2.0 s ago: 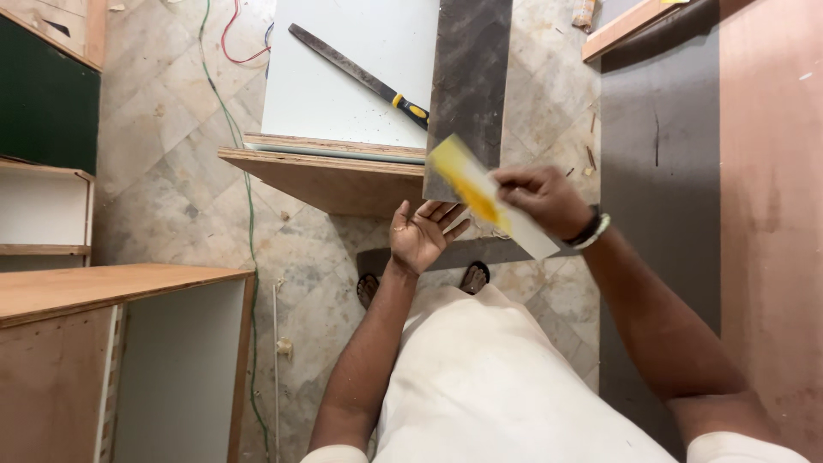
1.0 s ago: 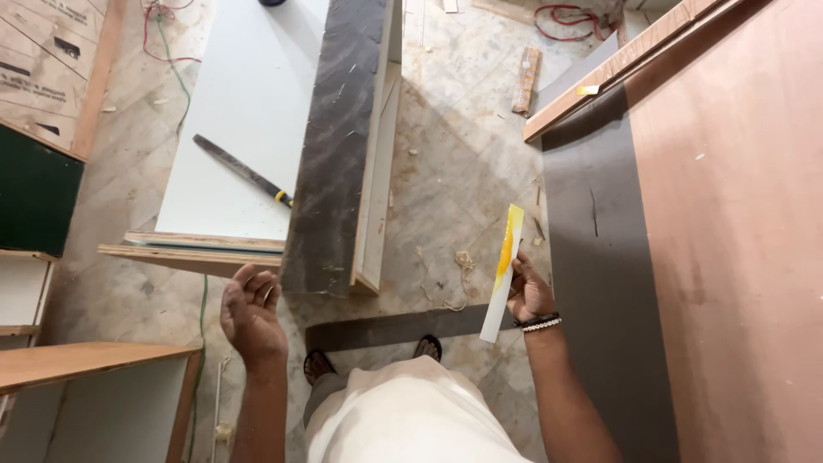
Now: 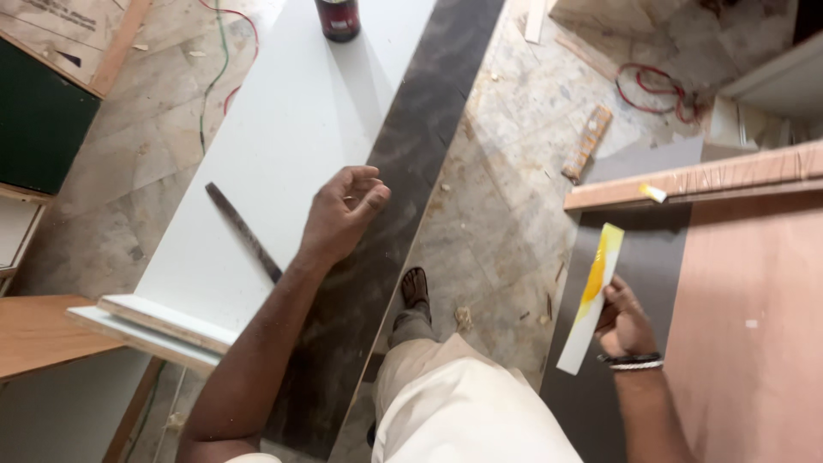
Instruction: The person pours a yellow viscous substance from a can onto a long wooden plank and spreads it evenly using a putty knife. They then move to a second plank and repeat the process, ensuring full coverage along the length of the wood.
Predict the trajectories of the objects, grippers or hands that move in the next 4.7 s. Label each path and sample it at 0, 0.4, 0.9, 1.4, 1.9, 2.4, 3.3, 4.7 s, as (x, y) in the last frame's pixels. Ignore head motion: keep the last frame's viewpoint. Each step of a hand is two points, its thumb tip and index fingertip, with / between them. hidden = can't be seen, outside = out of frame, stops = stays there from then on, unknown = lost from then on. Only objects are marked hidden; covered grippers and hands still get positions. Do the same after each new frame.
white glue spreader strip: (590, 298) (594, 198) (589, 131) (589, 123) (575, 119) (538, 132) (541, 93) outside
long dark marbled laminate strip: (405, 167) (405, 167) (401, 123) (400, 130) (337, 103) (272, 136) (314, 157) (314, 157)
left hand: (386, 187)/(372, 168) (453, 164)/(375, 111) (452, 144)/(376, 94) (450, 145)/(382, 94) (389, 106)/(321, 34) (308, 133)/(235, 85) (363, 109)/(298, 94) outside
right hand: (610, 289)/(598, 273) (608, 177)/(597, 163) (601, 114)/(588, 101) (600, 105)/(587, 95) (586, 102)/(571, 94) (548, 113)/(534, 106) (551, 75)/(536, 69) outside

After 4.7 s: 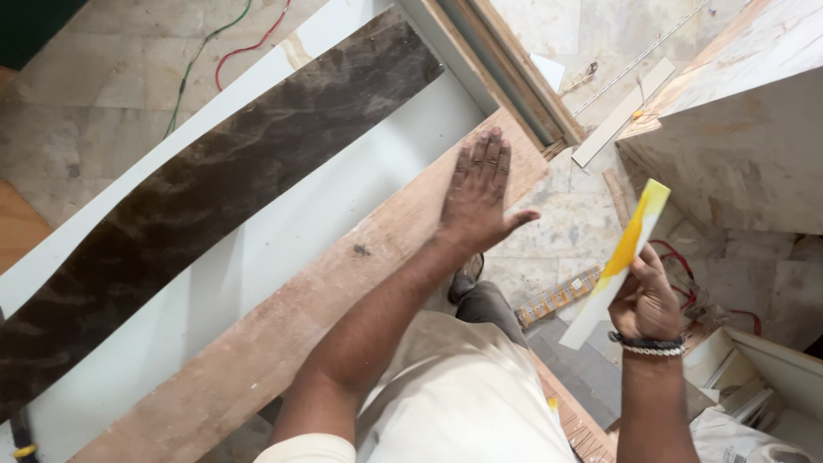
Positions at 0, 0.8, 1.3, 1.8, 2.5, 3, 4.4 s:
white glue spreader strip: (615, 264) (521, 121) (502, 148) (483, 184) (477, 116) (489, 106) (576, 171)
long plywood plank: (302, 315) (302, 315) (295, 288) (294, 271) (299, 266) (300, 271) (307, 244)
left hand: (538, 215)/(503, 141) (414, 200)/(378, 171) (392, 185)/(371, 168) (396, 176)/(370, 159) (391, 180)/(367, 161) (392, 179)/(366, 160) (428, 230)/(405, 148)
right hand: (634, 263)/(625, 236) (534, 142)/(527, 120) (498, 155)/(490, 140) (489, 196)/(483, 185) (476, 112)/(479, 110) (493, 98)/(495, 88) (592, 163)/(592, 149)

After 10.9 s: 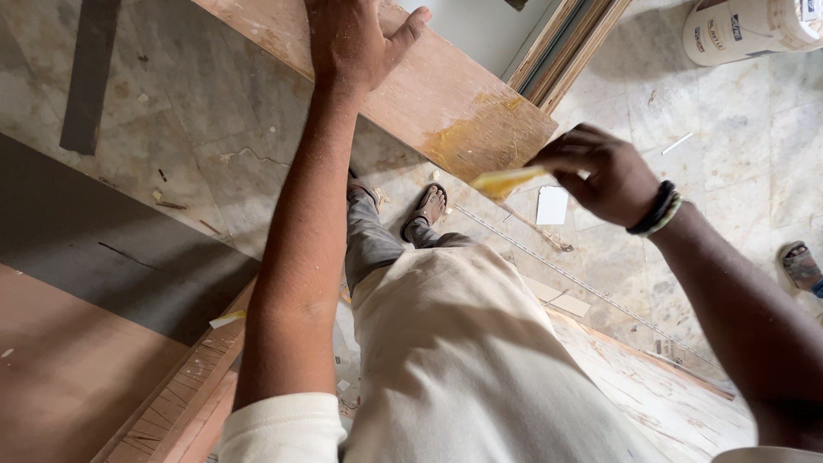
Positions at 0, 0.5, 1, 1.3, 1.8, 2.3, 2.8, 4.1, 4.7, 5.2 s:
white glue spreader strip: (527, 175) (555, 162) (547, 223) (568, 141) (546, 142) (546, 172) (530, 183) (462, 39) (397, 53) (493, 115)
long plywood plank: hidden hidden (343, 36) (339, 30) (323, 12) outside outside outside outside outside
right hand: (546, 170)/(532, 164) (538, 176)/(532, 165) (560, 233)/(552, 221) (581, 151)/(569, 136) (565, 152)/(550, 142) (551, 197)/(551, 170) (550, 172)/(562, 155) (447, 53)/(462, 43) (388, 70)/(399, 66) (490, 119)/(501, 120)

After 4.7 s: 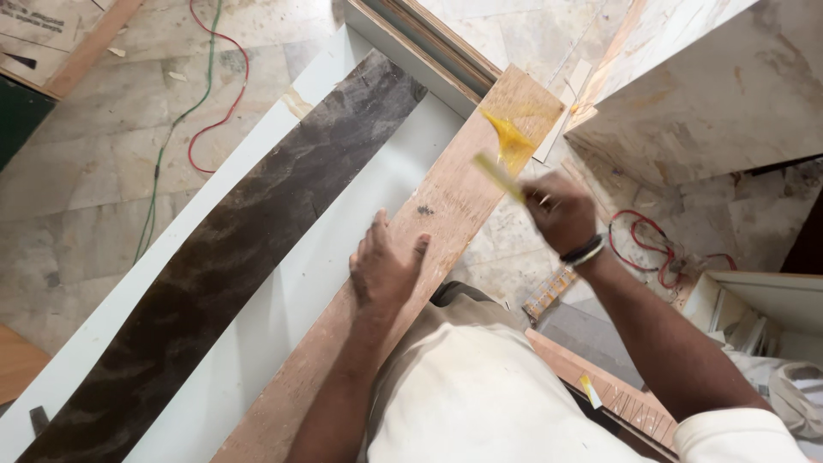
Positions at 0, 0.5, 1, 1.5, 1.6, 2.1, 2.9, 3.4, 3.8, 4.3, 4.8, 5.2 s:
white glue spreader strip: (512, 188) (542, 120) (522, 128) (492, 131) (485, 138) (503, 139) (509, 160) (475, 145) (479, 187) (547, 159) (516, 151) (532, 113)
long plywood plank: (354, 309) (355, 313) (345, 325) (329, 343) (327, 343) (344, 322) (346, 316) (343, 332) (347, 334) (356, 317) (379, 294) (408, 286)
left hand: (427, 238)/(377, 215) (406, 237)/(379, 246) (418, 232)/(390, 245) (426, 227)/(398, 245) (426, 226)/(398, 244) (420, 225)/(394, 235) (416, 224)/(383, 221) (400, 264)/(367, 255) (401, 261)/(371, 254) (401, 256)/(371, 248) (399, 253)/(370, 248) (402, 260)/(372, 256)
right hand: (525, 195)/(523, 187) (547, 122)/(546, 113) (529, 130)/(528, 125) (496, 136)/(494, 129) (488, 135)/(486, 128) (517, 147)/(515, 134) (517, 162)/(517, 164) (475, 149)/(480, 153) (479, 193)/(477, 189) (549, 144)/(549, 140) (528, 166)/(527, 169) (536, 125)/(538, 124)

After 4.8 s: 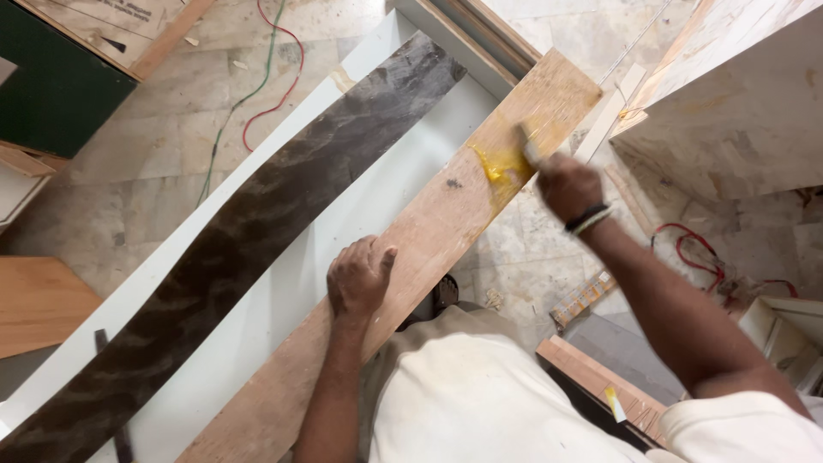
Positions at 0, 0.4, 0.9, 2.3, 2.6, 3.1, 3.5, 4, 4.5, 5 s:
white glue spreader strip: (534, 156) (553, 117) (559, 104) (489, 233) (499, 231) (514, 228) (576, 129) (506, 139) (449, 158) (462, 237)
long plywood plank: (366, 289) (395, 285) (377, 295) (372, 284) (372, 284) (372, 284) (372, 284) (333, 328) (302, 350) (306, 319)
left hand: (398, 250)/(374, 242) (400, 257)/(374, 250) (403, 252)/(378, 244) (393, 238)/(381, 227) (456, 293)/(458, 292) (464, 295)/(467, 293) (345, 269)/(321, 257) (357, 281)/(338, 282) (355, 279)/(336, 283) (356, 276)/(333, 271)
right hand: (544, 172)/(544, 175) (555, 130)/(559, 129) (563, 107)/(560, 101) (514, 221)/(509, 213) (526, 223)/(525, 214) (530, 231)/(519, 226) (583, 136)/(583, 128) (516, 145)/(512, 142) (460, 167)/(456, 162) (478, 249)/(475, 244)

